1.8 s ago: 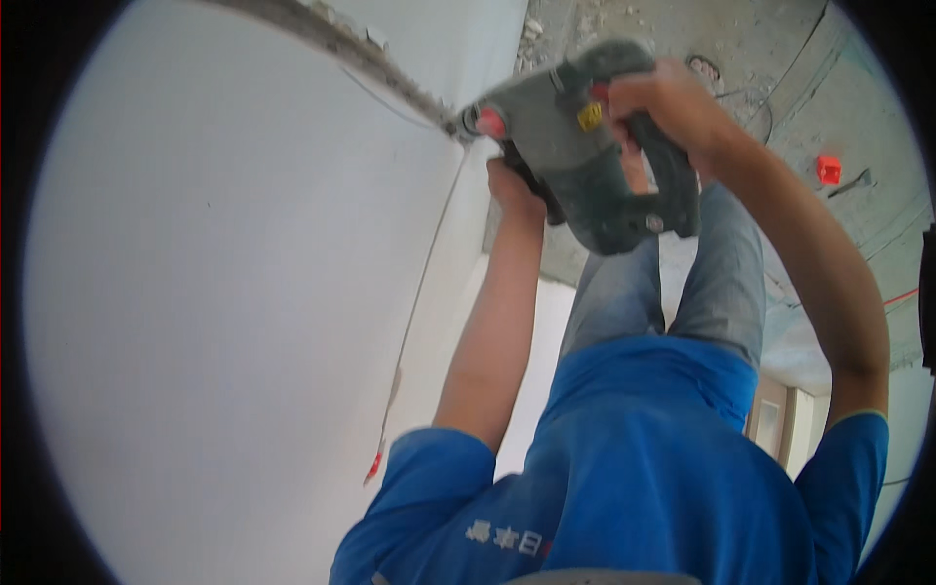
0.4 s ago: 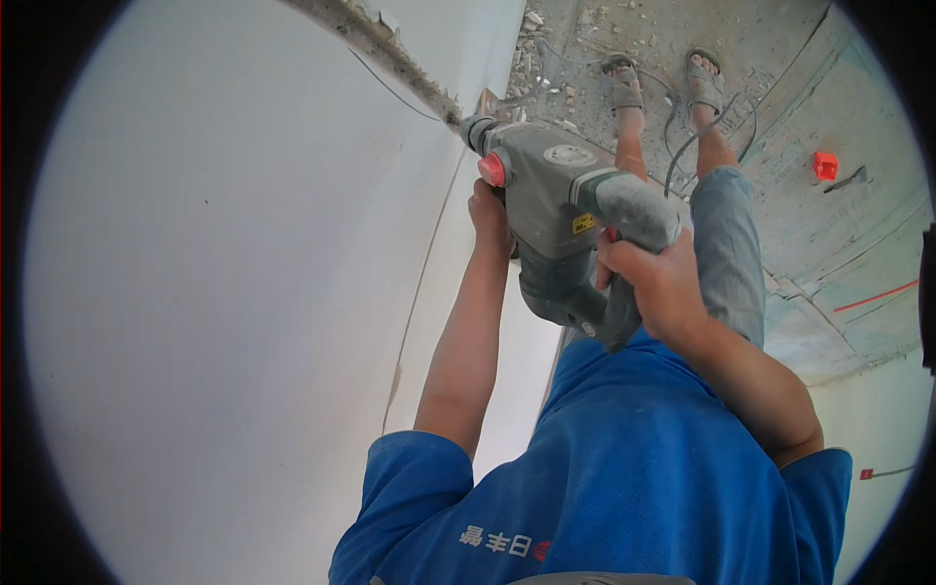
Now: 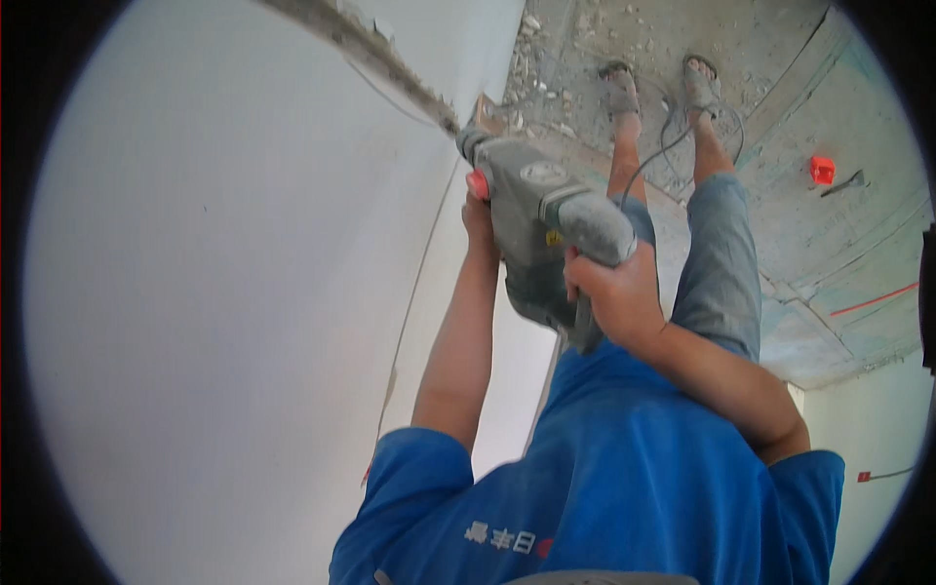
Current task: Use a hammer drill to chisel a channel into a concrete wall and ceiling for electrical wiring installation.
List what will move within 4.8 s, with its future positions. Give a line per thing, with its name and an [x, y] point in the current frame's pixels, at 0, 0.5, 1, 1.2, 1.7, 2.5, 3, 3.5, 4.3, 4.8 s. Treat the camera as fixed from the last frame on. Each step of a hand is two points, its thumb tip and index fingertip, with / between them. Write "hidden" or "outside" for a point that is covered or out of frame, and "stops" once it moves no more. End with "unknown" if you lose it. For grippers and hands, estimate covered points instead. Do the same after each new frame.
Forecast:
gray and green hammer drill: [534, 219] [560, 216] [536, 221] [546, 218] [556, 153] [592, 147] [594, 102] [580, 133] [607, 169] [608, 178]
left hand: [463, 179]/[491, 177] [484, 180]/[507, 171] [481, 187]/[506, 173] [483, 179]/[498, 175] [491, 152]/[510, 143] [508, 154]/[528, 147] [513, 136]/[538, 134] [508, 151]/[523, 139] [524, 155]/[545, 144] [532, 172]/[551, 162]
right hand: [574, 254]/[568, 250] [619, 273]/[610, 252] [567, 297]/[568, 266] [584, 265]/[581, 250] [598, 126]/[584, 131] [670, 121]/[657, 133] [653, 49]/[641, 58] [639, 99]/[637, 113] [692, 177]/[683, 175] [684, 182]/[684, 158]

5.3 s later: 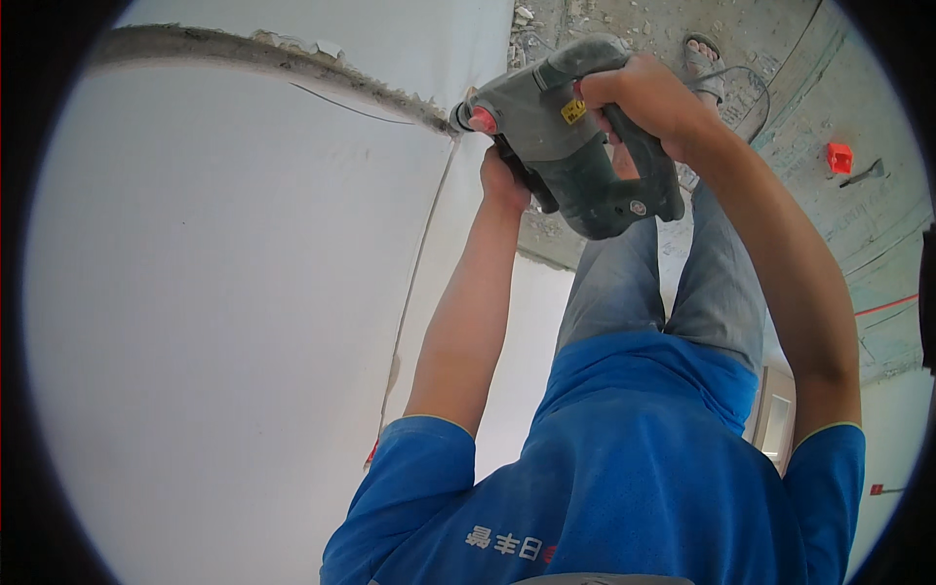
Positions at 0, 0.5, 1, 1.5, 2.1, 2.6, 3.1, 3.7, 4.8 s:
gray and green hammer drill: [553, 132] [547, 132] [549, 109] [550, 123] [557, 138] [557, 139] [568, 155] [580, 164] [547, 141]
left hand: [498, 142]/[519, 128] [499, 145]/[518, 133] [496, 139]/[514, 132] [491, 145]/[510, 141] [490, 151]/[514, 153] [491, 155]/[517, 158] [496, 163]/[519, 164] [483, 146]/[520, 149] [471, 140]/[497, 141]
right hand: [594, 98]/[609, 121] [580, 87]/[577, 95] [569, 49]/[561, 60] [573, 74]/[567, 85] [603, 95]/[588, 102] [604, 95]/[592, 103] [622, 139]/[612, 136] [673, 211]/[640, 159] [602, 135]/[591, 120]

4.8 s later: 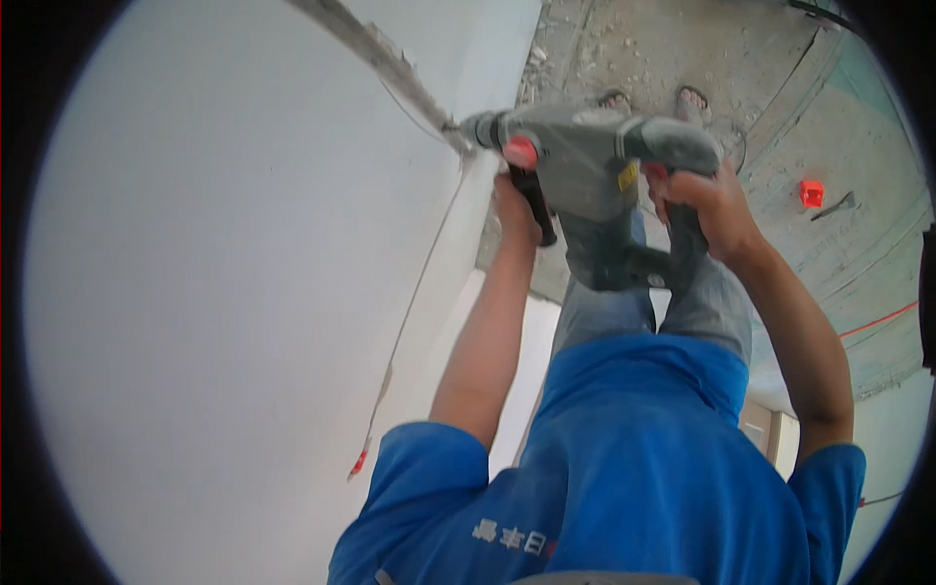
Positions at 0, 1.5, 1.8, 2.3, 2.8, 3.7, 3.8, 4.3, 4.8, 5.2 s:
gray and green hammer drill: [591, 180] [597, 191] [622, 155] [614, 146] [585, 169] [571, 236] [565, 238] [537, 249] [559, 189] [534, 176]
left hand: [499, 170]/[523, 173] [511, 181]/[530, 174] [524, 161]/[547, 161] [523, 161]/[544, 159] [509, 172]/[525, 166] [512, 196]/[526, 181] [509, 199]/[522, 185] [484, 211]/[506, 204] [496, 163]/[515, 157] [482, 167]/[493, 157]
right hand: [668, 186]/[654, 171] [670, 192]/[656, 181] [705, 136]/[680, 131] [676, 117]/[664, 124] [650, 161]/[644, 161] [632, 301]/[626, 263] [622, 304]/[619, 266] [571, 324]/[575, 278] [618, 198]/[607, 183] [583, 164]/[573, 163]

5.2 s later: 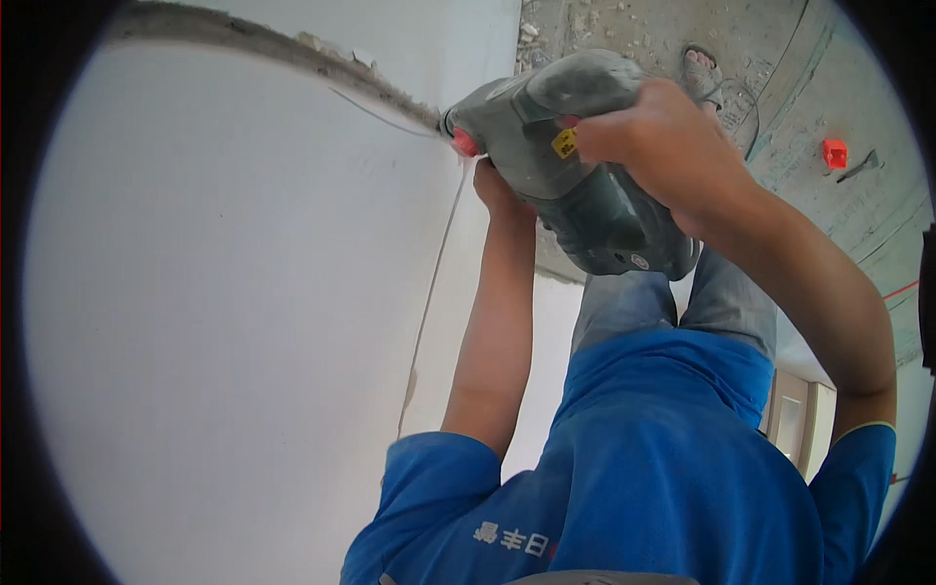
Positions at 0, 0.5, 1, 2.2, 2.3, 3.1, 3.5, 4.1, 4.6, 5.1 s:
gray and green hammer drill: [543, 154] [573, 145] [627, 85] [572, 141] [576, 148] [584, 196] [583, 173] [592, 115] [573, 149] [571, 153]
left hand: [490, 148]/[501, 135] [511, 137]/[532, 122] [535, 110]/[553, 102] [518, 141]/[536, 126] [521, 147]/[539, 132] [516, 171]/[532, 162] [516, 158]/[532, 151] [525, 135]/[540, 125] [520, 152]/[538, 140] [521, 156]/[538, 143]
right hand: [589, 137]/[579, 136] [638, 138]/[633, 143] [703, 42]/[676, 38] [629, 115]/[625, 117] [634, 120]/[629, 122] [655, 223]/[646, 207] [652, 161]/[640, 138] [644, 73]/[631, 77] [629, 122]/[620, 123] [622, 131]/[615, 132]

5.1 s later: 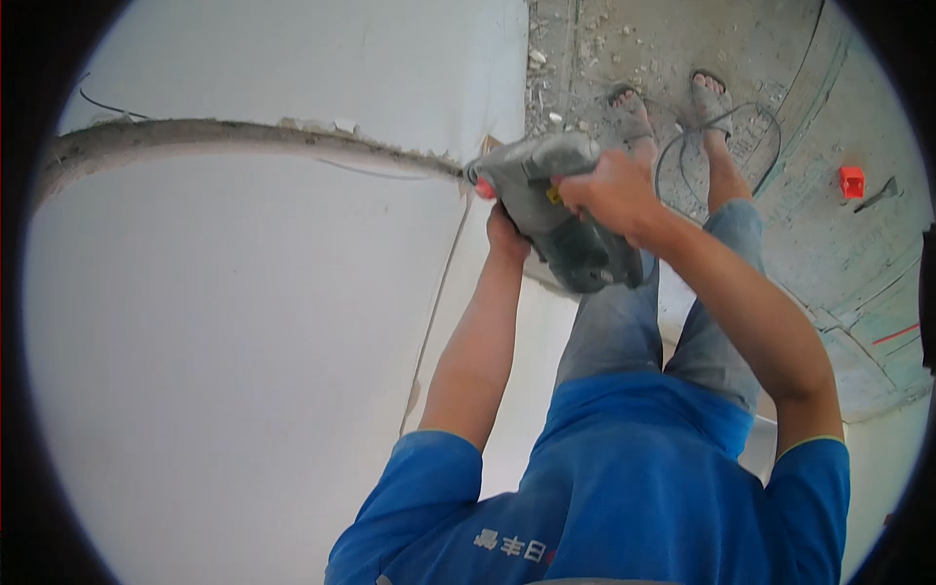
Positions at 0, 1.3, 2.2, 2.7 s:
gray and green hammer drill: [538, 202] [652, 442] [638, 543] [691, 556]
left hand: [500, 197]/[518, 183] [565, 326]/[594, 257] [461, 310]/[437, 279] [466, 293]/[460, 279]
right hand: [569, 193]/[566, 191] outside outside unknown

